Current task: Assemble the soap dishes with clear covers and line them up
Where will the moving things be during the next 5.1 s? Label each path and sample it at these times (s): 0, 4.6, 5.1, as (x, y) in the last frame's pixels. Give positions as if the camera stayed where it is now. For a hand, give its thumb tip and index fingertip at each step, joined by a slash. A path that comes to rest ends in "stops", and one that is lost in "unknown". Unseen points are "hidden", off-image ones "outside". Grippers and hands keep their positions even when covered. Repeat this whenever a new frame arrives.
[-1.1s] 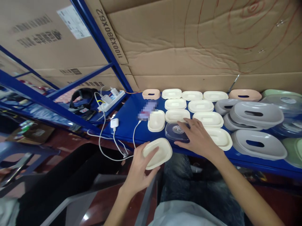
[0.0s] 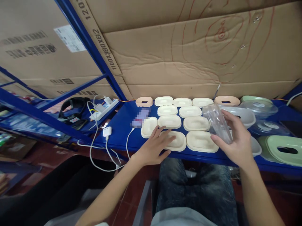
clear plastic cover: (217, 124) hidden (262, 124)
left hand: (169, 150)/(177, 138) (165, 143)/(166, 132) (163, 146)/(163, 135)

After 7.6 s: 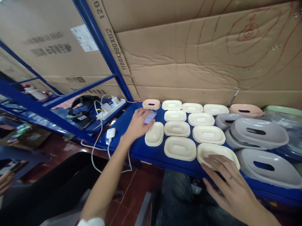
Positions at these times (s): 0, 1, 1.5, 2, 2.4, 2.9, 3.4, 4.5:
cream soap dish tray: (180, 148) (180, 148) (180, 150) (197, 144) (201, 135) (188, 131) (206, 142) (202, 133)
pink slotted soap dish: (151, 104) (153, 104) (152, 98) (160, 107) (177, 124) (176, 124) (191, 127) (195, 132)
left hand: (154, 120)/(153, 114) (154, 109)/(154, 106) (153, 106)/(152, 100) unknown
right hand: (208, 178)/(201, 167) (188, 161)/(183, 157) (189, 162)/(183, 161) (203, 160)/(202, 158) (207, 148)/(206, 148) (185, 144)/(196, 126) (199, 154)/(210, 119) (210, 129)/(204, 117)

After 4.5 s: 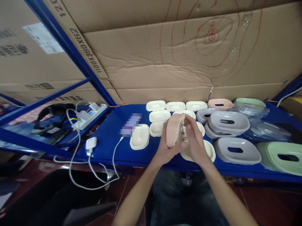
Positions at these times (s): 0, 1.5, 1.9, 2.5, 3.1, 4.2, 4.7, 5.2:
cream soap dish tray: (181, 130) (178, 115) (178, 114) (180, 115) (180, 116) (182, 118) (184, 113) hidden
clear plastic cover: (269, 132) (269, 132) (269, 132) (269, 132) (269, 132) (264, 123) (240, 107) (185, 112)
pink slotted soap dish: (173, 130) (178, 114) (179, 114) (180, 116) (180, 116) (182, 117) (184, 113) (179, 111)
left hand: (186, 144)/(175, 118) (175, 110)/(176, 108) (173, 110)/(174, 108) (176, 110)/(176, 109) (176, 110)/(177, 109) (177, 110)/(179, 110) (176, 107)/(181, 107) (172, 105)/(180, 103)

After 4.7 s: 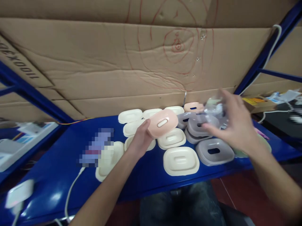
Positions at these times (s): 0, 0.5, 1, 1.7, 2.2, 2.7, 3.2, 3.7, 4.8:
clear plastic cover: (213, 113) (162, 123) (162, 124) (161, 127) (162, 127) (160, 127) (163, 130) (163, 128) (164, 125)
pink slotted soap dish: (163, 123) (157, 122) (155, 122) (154, 124) (156, 124) (156, 125) (163, 127) (164, 125) (165, 124)
left hand: (153, 118)/(159, 116) (148, 117)/(157, 113) (162, 132)/(153, 117) (156, 133)/(153, 116) (146, 120)/(155, 117) (149, 125)/(155, 117) (154, 132)/(154, 120) (154, 129)/(155, 118) (156, 127)/(152, 114)
right hand: (201, 123)/(217, 89) (153, 139)/(162, 105) (154, 140)/(163, 107) (157, 142)/(164, 109) (157, 142)/(163, 108) (153, 146)/(163, 108) (165, 125)/(168, 115) (164, 124)/(171, 118) (166, 123)/(171, 115)

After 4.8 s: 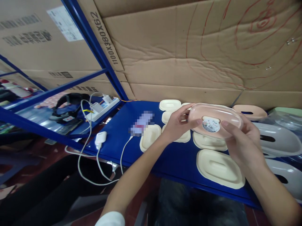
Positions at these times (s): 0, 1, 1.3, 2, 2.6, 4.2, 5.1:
clear plastic cover: (214, 122) (151, 104) (141, 102) stops
pink slotted soap dish: (215, 121) (151, 106) (142, 103) stops
cream soap dish tray: (150, 137) (150, 137) (150, 137) (150, 137) (152, 145) (158, 142) (256, 186)
gray slotted soap dish: (285, 180) (285, 180) (285, 180) (285, 180) (285, 180) (285, 180) (260, 182)
right hand: (219, 120)/(225, 113) (227, 121)/(223, 119) (223, 121)/(219, 121) (219, 123)/(216, 124) (213, 190)/(204, 170) unknown

